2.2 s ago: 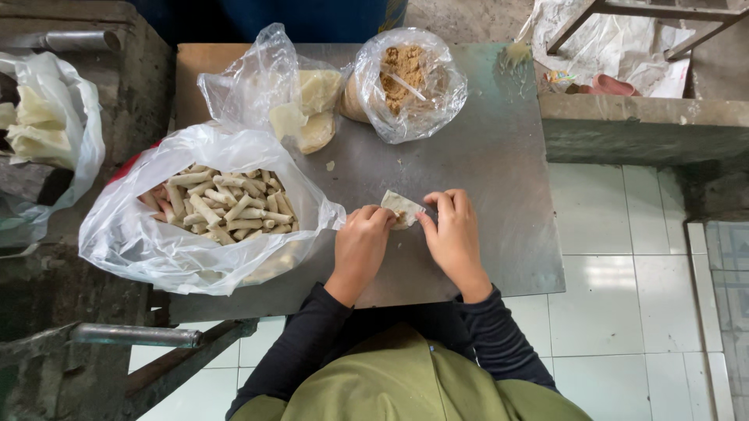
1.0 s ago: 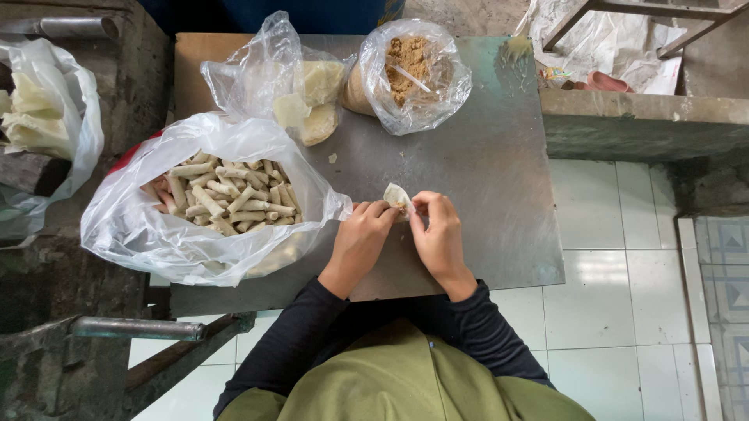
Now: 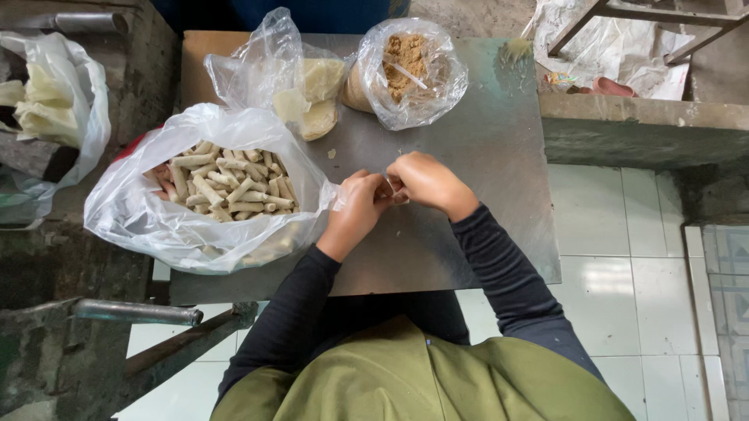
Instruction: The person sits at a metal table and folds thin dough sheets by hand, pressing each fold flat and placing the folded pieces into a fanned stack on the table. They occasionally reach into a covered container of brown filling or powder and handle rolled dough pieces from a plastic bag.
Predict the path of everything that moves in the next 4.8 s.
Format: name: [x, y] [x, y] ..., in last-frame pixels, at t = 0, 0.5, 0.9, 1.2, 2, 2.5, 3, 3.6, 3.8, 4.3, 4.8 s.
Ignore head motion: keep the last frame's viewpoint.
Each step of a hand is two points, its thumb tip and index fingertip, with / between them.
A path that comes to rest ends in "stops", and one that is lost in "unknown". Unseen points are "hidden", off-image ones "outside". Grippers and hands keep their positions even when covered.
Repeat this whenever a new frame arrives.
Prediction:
small filled dough wrapper roll: [391, 189] [392, 189] [393, 189] [392, 185] [391, 177] [401, 201] hidden hidden hidden hidden hidden
clear plastic bag of dough sheets: [279, 82] [279, 82] [279, 82] [279, 82] [279, 82] [279, 82] [262, 82] [309, 71] [314, 87] [312, 90] [330, 107]
left hand: [392, 197]/[386, 191] [390, 195]/[383, 194] [387, 198]/[384, 197] [384, 188]/[382, 185] [383, 170]/[377, 162] [397, 212]/[387, 206] [205, 64]/[172, 50] [252, 75]/[248, 55] [285, 98]/[287, 74] [341, 121]/[341, 103] [334, 165]/[325, 148]
right hand: [396, 191]/[399, 186] [398, 193]/[405, 190] [399, 193]/[402, 190] [396, 184]/[401, 181] [397, 169]/[403, 165] [421, 156]/[425, 151] [283, 72]/[289, 80] [300, 104]/[293, 107] [303, 115]/[295, 109] [348, 145]/[336, 139] [314, 138]/[303, 118]

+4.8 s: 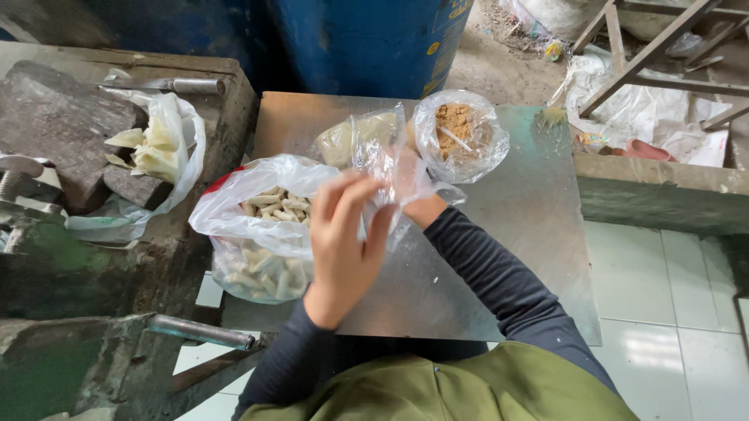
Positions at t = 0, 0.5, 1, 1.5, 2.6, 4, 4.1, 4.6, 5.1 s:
clear plastic bag of dough sheets: [377, 158] [377, 158] [374, 162] [379, 167] [359, 164] stops
bunch of thin dough sheets: hidden hidden hidden [393, 187] [501, 214] [448, 206] [447, 206] [449, 217] [449, 232]
thin dough sheet: hidden hidden hidden hidden hidden [484, 200] [494, 182] [502, 186] [473, 204]
left hand: [386, 211]/[381, 197] [429, 261]/[410, 239] [436, 281]/[422, 263] [419, 277]/[408, 257] [491, 201]/[483, 167] [434, 200]/[448, 188] [437, 202]/[447, 188] [449, 207]/[452, 192] [458, 210]/[464, 215]
right hand: [359, 184]/[350, 166] [373, 169]/[367, 150] [365, 161]/[360, 145] [398, 181]/[387, 169] [519, 214]/[504, 191] [490, 210]/[490, 203] [502, 187]/[501, 183] [516, 179]/[507, 170] [479, 206]/[468, 192]

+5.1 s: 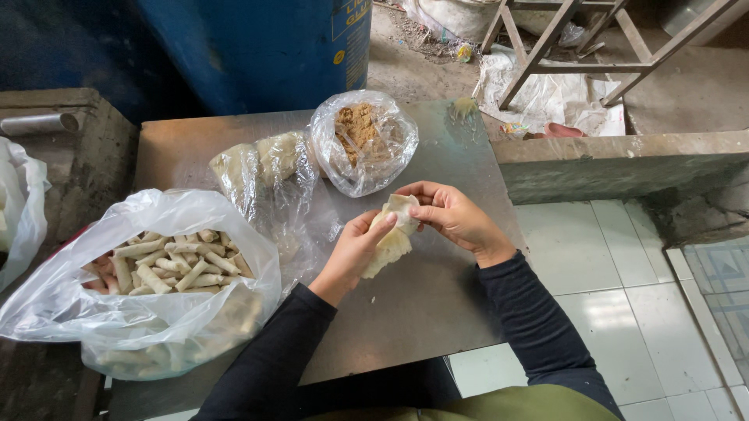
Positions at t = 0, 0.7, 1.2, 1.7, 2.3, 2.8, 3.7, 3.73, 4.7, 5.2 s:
bunch of thin dough sheets: [389, 242] [393, 240] [386, 251] [387, 251] [387, 250] [385, 248] [389, 229] stops
thin dough sheet: [403, 208] [409, 224] [413, 217] [420, 201] [431, 154] [431, 156] [436, 161] stops
left hand: [391, 217]/[401, 221] [407, 234]/[397, 228] [386, 219]/[399, 231] [387, 217]/[403, 232] [386, 216]/[401, 230] [383, 214]/[398, 227] [380, 214]/[390, 201] [381, 216]/[390, 200] [386, 224]/[382, 203] [385, 221]/[385, 203]
right hand: [411, 209]/[398, 196] [408, 218]/[404, 217] [421, 201]/[415, 203] [436, 187]/[427, 185] [438, 166]/[424, 157] [434, 174]/[425, 154] [411, 213]/[409, 198] [409, 222]/[407, 205] [396, 229]/[392, 217] [405, 206]/[397, 204]

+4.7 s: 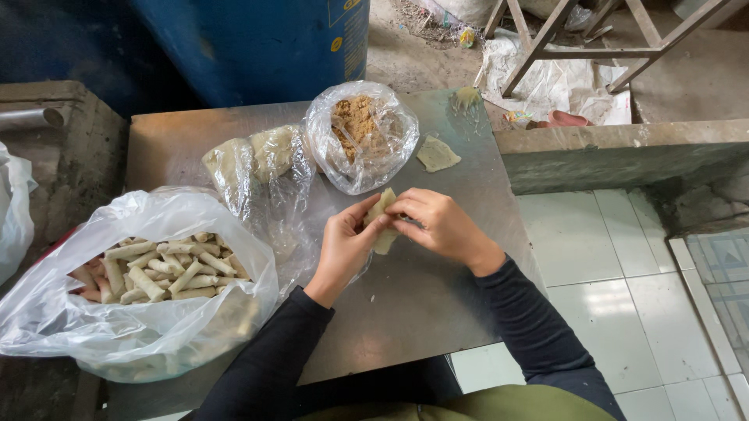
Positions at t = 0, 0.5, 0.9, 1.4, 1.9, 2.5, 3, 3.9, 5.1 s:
thin dough sheet: hidden [394, 203] [466, 128] [436, 151] [436, 153] [436, 153] [436, 153] hidden hidden
thin dough sheet: hidden hidden hidden hidden hidden hidden [393, 211] [433, 154] [438, 157]
right hand: [396, 225]/[392, 213] [405, 200]/[397, 198] [469, 140]/[466, 132] [437, 166]/[428, 158] [431, 168]/[428, 155] [403, 226]/[397, 208] [402, 208]/[403, 204] [447, 164]/[434, 158] [401, 226]/[397, 213]

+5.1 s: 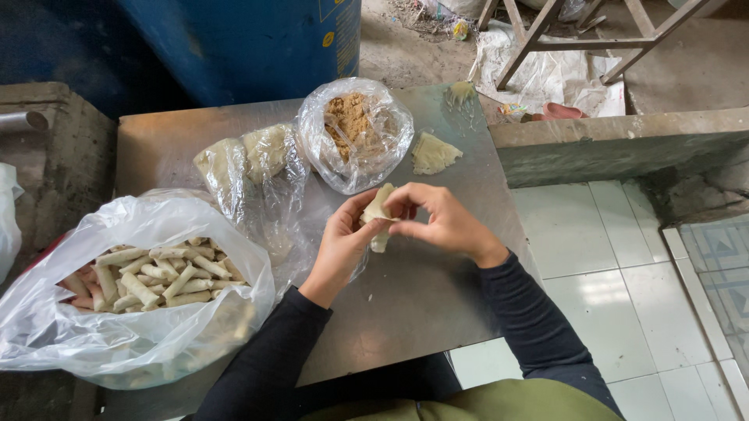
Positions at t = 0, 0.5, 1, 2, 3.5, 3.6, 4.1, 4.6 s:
thin dough sheet: [382, 206] [458, 125] [431, 154] [436, 157] hidden hidden hidden hidden
thin dough sheet: hidden hidden hidden [381, 203] [437, 157] stops
right hand: [398, 223]/[393, 211] [466, 142]/[462, 136] [447, 168]/[439, 166] [394, 219]/[392, 208] [406, 231]/[404, 206] [400, 227]/[397, 213] [396, 216]/[392, 212] [393, 215]/[390, 210]

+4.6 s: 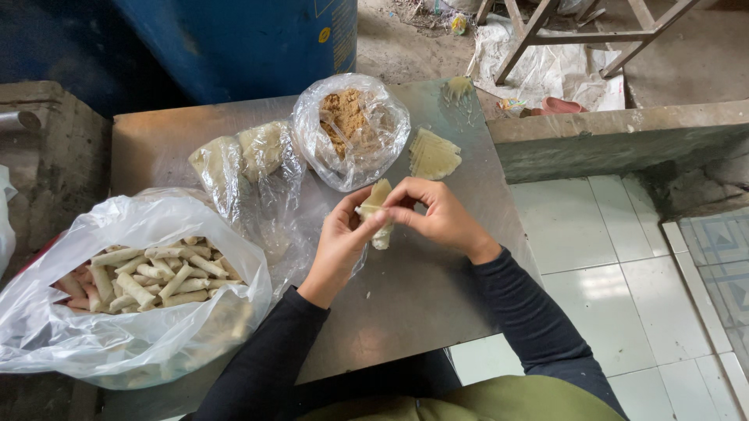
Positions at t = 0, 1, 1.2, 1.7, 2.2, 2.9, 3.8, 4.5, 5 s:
thin dough sheet: [378, 202] [431, 156] [431, 155] [436, 157] [436, 157] hidden hidden hidden hidden
thin dough sheet: hidden hidden hidden hidden [379, 204] [431, 160] [434, 162] [434, 162] hidden
thin dough sheet: hidden hidden hidden hidden hidden hidden [381, 204] [447, 148] [432, 161]
right hand: [391, 212]/[389, 207] [444, 178]/[433, 173] [442, 180]/[432, 173] [406, 222]/[402, 199] [396, 219]/[395, 211] [447, 179]/[441, 174] [395, 226]/[396, 211] [454, 159]/[452, 152] [449, 186]/[441, 181]

